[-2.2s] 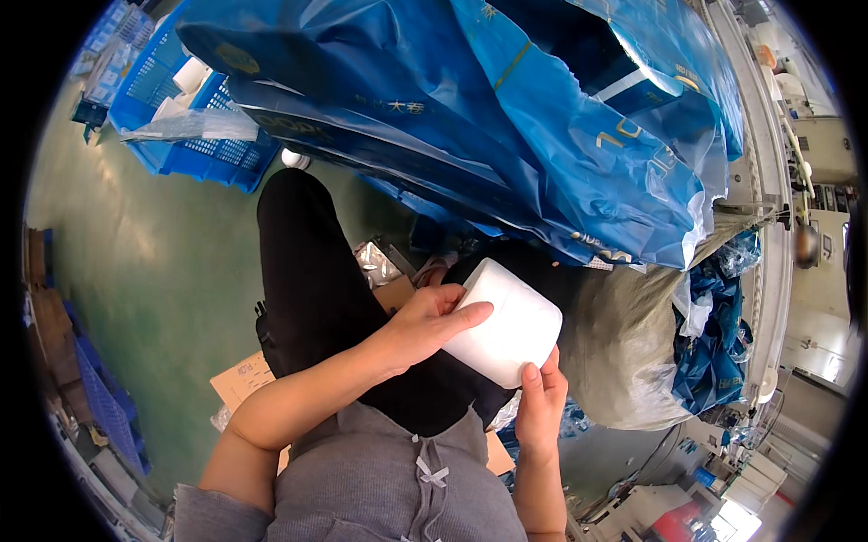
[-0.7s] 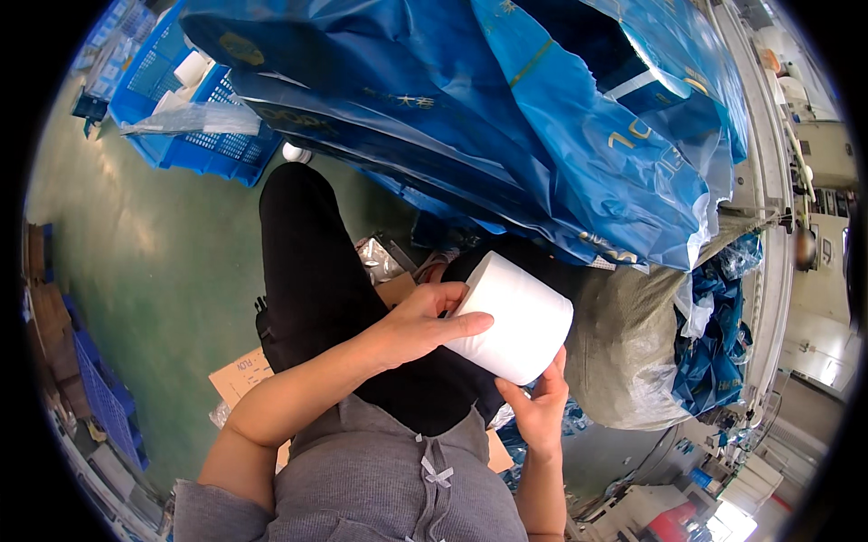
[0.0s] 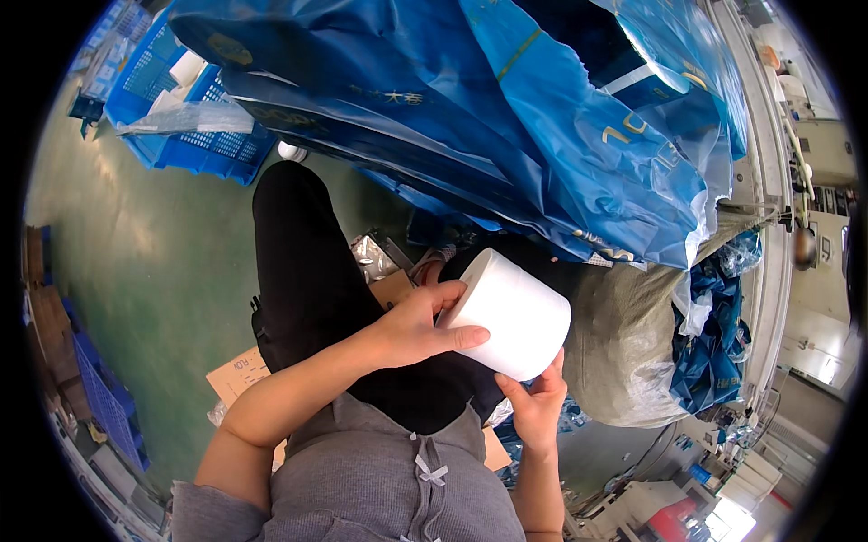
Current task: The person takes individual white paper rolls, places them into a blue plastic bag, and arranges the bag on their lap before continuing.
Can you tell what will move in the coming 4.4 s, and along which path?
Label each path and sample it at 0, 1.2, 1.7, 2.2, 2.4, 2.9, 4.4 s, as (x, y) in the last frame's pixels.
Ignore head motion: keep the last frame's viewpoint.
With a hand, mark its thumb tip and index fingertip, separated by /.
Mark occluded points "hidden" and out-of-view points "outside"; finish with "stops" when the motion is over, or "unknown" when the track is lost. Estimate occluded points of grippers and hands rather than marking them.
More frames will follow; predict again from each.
white paper roll: (507, 314) (505, 320) (518, 321) (517, 320) (547, 329) (840, 292) (818, 370)
left hand: (485, 340)/(481, 313) (470, 369)/(477, 319) (494, 340)/(487, 319) (488, 363)/(487, 320) (488, 371)/(496, 325) (401, 340)/(405, 329) (402, 342)/(400, 333)
right hand: (497, 377)/(515, 348) (538, 369)/(534, 334) (503, 379)/(523, 348) (549, 366)/(538, 339) (571, 373)/(566, 346) (810, 300)/(804, 288) (631, 116)/(650, 83)

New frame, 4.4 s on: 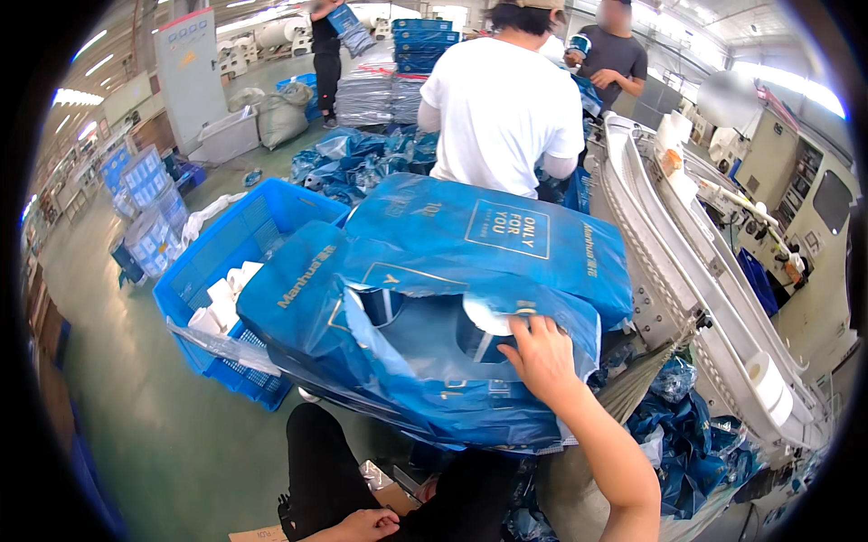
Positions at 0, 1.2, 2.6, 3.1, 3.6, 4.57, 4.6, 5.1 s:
white paper roll: (488, 329) (480, 526) (458, 529) (472, 539) outside (538, 519) (535, 520) (499, 515)
blue plastic roll wrapper: (483, 339) (481, 524) (460, 528) (472, 541) (443, 531) hidden hidden hidden
left hand: (396, 527)/(395, 522) (473, 535)/(471, 498) (445, 520)/(451, 500) (454, 533)/(464, 512) (429, 517)/(445, 511) outside/(502, 508) outside/(501, 508) (462, 540)/(476, 512)
right hand: (507, 351)/(512, 324) (490, 533)/(508, 507) outside (487, 539)/(509, 518) outside/(525, 527) (565, 530)/(562, 519) (562, 530)/(561, 519) (553, 531)/(556, 515)

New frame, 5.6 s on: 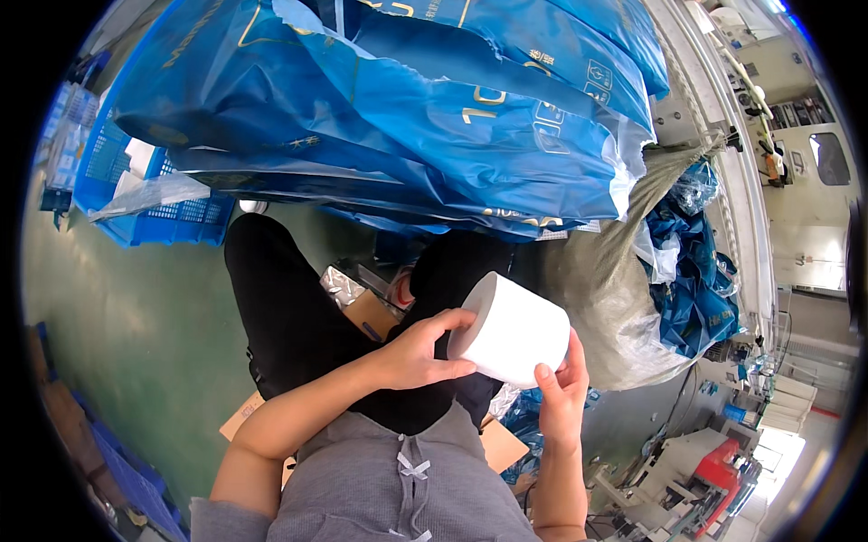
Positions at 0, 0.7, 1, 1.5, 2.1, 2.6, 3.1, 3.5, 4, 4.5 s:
white paper roll: (510, 331) (496, 322) (497, 318) (496, 318) (494, 314) (495, 310) (508, 310) (731, 245) (761, 188) (748, 184)
left hand: (472, 369)/(482, 327) (456, 357)/(474, 325) (467, 336)/(477, 315) (446, 350)/(466, 319) (449, 345)/(465, 307) (446, 346)/(464, 309) (440, 342)/(465, 307) (434, 347)/(455, 330) (398, 346)/(411, 334) (408, 341)/(418, 330)
right hand: (538, 366)/(564, 323) (538, 355)/(549, 315) (515, 370)/(545, 318) (547, 350)/(547, 312) (513, 359)/(545, 314) (520, 356)/(547, 312) (520, 363)/(559, 314) (748, 289)/(755, 269) (761, 196)/(762, 202) (743, 193)/(735, 194)

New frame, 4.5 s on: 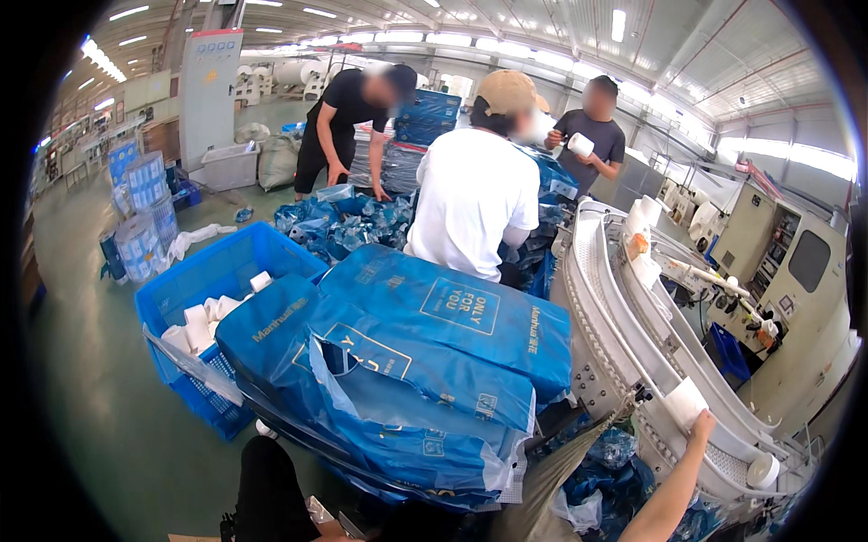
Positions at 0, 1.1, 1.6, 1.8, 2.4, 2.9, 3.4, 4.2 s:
paper roll in blue wrapper: (339, 359) (339, 359) (339, 359) (322, 386) (354, 393) (418, 404) outside outside
large torn blue plastic bag: (376, 390) (366, 394) (388, 407) (385, 403) (384, 412) (379, 400) (387, 410) (387, 410)
left hand: outside (270, 436)/(271, 425) (288, 376)/(277, 351) (326, 383)/(312, 359) (322, 380)/(318, 358) (322, 375)/(318, 351) (378, 536)/(386, 528) outside
right hand: (700, 408)/(694, 413) (379, 430)/(364, 411) (366, 406)/(380, 393) (312, 417)/(314, 406) (344, 394)/(371, 384) (462, 419)/(480, 381) outside outside

